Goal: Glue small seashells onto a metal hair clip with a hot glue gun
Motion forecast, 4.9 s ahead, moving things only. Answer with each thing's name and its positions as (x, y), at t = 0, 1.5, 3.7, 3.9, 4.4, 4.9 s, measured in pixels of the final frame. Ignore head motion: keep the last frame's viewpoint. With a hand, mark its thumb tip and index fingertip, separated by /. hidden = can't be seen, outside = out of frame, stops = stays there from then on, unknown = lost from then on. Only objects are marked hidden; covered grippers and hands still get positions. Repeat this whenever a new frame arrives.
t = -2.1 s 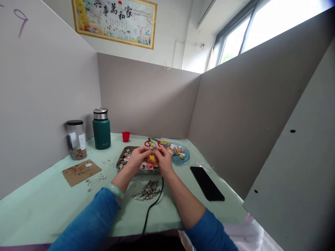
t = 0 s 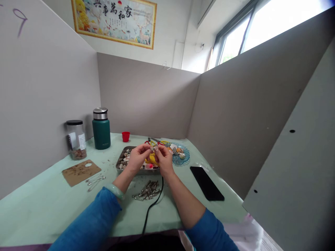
shell-decorated hair clip: (153, 149) (152, 150) (173, 150) (172, 150) (174, 151) (176, 152)
right hand: (156, 148)/(156, 149) (154, 150)/(154, 149) (174, 149)/(174, 150) (173, 151)/(173, 152) (174, 152)/(173, 153) (177, 155)/(176, 155)

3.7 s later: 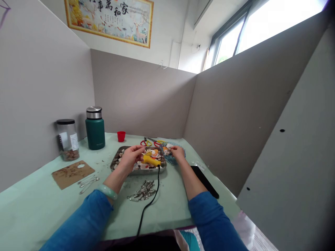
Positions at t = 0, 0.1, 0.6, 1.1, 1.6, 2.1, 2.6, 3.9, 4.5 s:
right hand: (170, 148)/(170, 149) (169, 150)/(169, 151) (170, 152)/(170, 152) (174, 155)/(172, 155) (171, 154)/(174, 152) (172, 155)/(172, 153) (174, 151)/(174, 149) (173, 152)/(173, 151) (172, 153)/(172, 153)

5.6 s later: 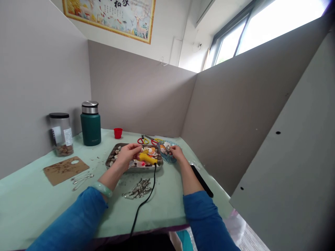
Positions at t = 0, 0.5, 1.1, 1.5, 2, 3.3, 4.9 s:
left hand: (144, 147)/(142, 147) (144, 147)/(142, 147) (144, 147)/(142, 147) (144, 147)/(142, 148) (145, 147)/(142, 148) (137, 142)/(137, 143) (124, 144)/(125, 146)
right hand: (170, 150)/(169, 149) (167, 152)/(166, 151) (167, 153)/(168, 153) (168, 153)/(166, 152) (166, 155)/(167, 153) (163, 147)/(162, 148) unknown

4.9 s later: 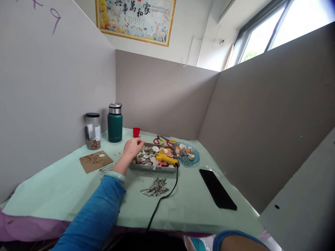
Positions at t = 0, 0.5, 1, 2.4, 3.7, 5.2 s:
left hand: (143, 143)/(143, 145) (144, 160)/(147, 158) (144, 164)/(146, 163) (148, 161)/(151, 159) (147, 157)/(149, 157) (140, 186)/(143, 187)

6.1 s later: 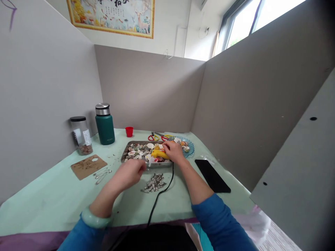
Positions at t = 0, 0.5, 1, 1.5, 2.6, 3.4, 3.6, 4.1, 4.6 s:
metal hair clip: (147, 164) (153, 144) (153, 147) (152, 150) (151, 150) (150, 150) (150, 150) (152, 149) (154, 149)
small pale seashell: hidden hidden hidden hidden hidden hidden (146, 146) (151, 146) (153, 146)
left hand: (140, 169)/(144, 171) (154, 144)/(153, 146) (154, 149)/(153, 148) (150, 148)/(148, 148) (152, 152)/(151, 151) (140, 157)/(139, 157) (146, 150)/(145, 148) (152, 145)/(151, 144) (155, 146)/(154, 143)
right hand: (165, 145)/(163, 146) (154, 146)/(153, 146) (154, 149)/(152, 149) (153, 150)/(153, 152) (152, 152)/(151, 151) (153, 152)/(152, 153) (153, 152)/(152, 152) (153, 150)/(153, 151) (155, 149)/(156, 153)

